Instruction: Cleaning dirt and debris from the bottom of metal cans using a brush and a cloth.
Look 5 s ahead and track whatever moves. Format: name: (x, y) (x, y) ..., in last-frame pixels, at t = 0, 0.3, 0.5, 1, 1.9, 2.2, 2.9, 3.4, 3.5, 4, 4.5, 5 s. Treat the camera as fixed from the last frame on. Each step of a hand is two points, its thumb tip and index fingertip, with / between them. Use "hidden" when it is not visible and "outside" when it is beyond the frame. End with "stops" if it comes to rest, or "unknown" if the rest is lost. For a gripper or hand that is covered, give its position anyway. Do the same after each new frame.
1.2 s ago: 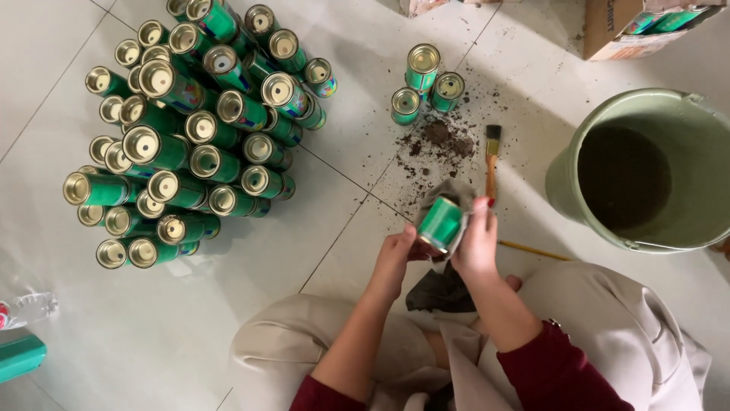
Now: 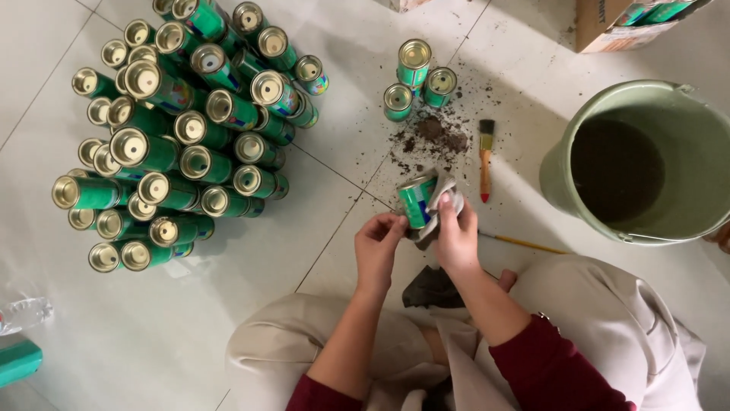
green metal can: (419, 202) (421, 220) (421, 229) (400, 230) (377, 227) (384, 220) (153, 338) (134, 254) (126, 230) (125, 213) stops
grey wiping cloth: (443, 205) (434, 207) (433, 204) (426, 228) (419, 233) (407, 259) (168, 330) (172, 326) (170, 326) (174, 316) (268, 240) (261, 245)
left hand: (408, 218)/(404, 218) (388, 217)/(391, 193) (397, 223)/(406, 200) (377, 216)/(397, 221) (353, 213)/(371, 224) (350, 214)/(365, 221) (161, 360)/(109, 359) (134, 268)/(94, 248) (128, 245)/(89, 223) (142, 237)/(88, 217) (156, 313)/(136, 292) (181, 300)/(187, 268)
right hand: (442, 193)/(436, 190) (456, 195)/(443, 206) (454, 191)/(442, 207) (436, 189)/(438, 217) (423, 242)/(402, 234) (416, 241)/(406, 218) (189, 327)/(177, 298) (183, 314)/(173, 295) (184, 313)/(174, 294) (184, 308)/(182, 289) (273, 233)/(271, 236) (261, 239)/(257, 238)

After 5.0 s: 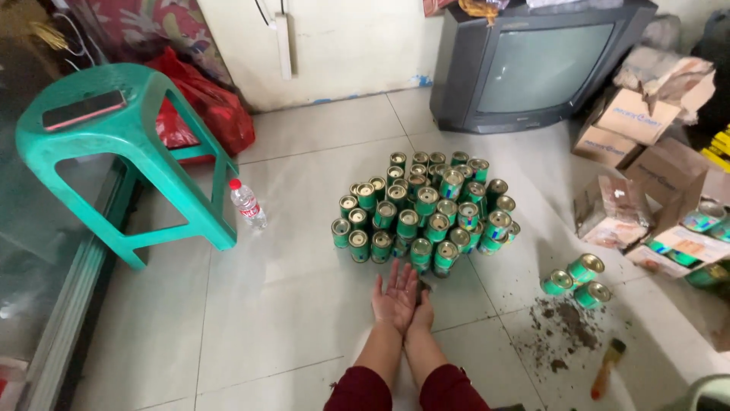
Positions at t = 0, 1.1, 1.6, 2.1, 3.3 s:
grey wiping cloth: (423, 290) (528, 334) (511, 346) (465, 335) (472, 338)
green metal can: (585, 269) (585, 269) (585, 271) (633, 362) (544, 358)
left hand: (379, 275)/(397, 263) (514, 306)/(521, 318) (523, 344)/(526, 351) (510, 366)/(487, 358) (553, 363)/(541, 342)
right hand: (424, 288)/(416, 287) (564, 337)/(551, 335) (571, 270)/(606, 266) (649, 353)/(636, 340) outside

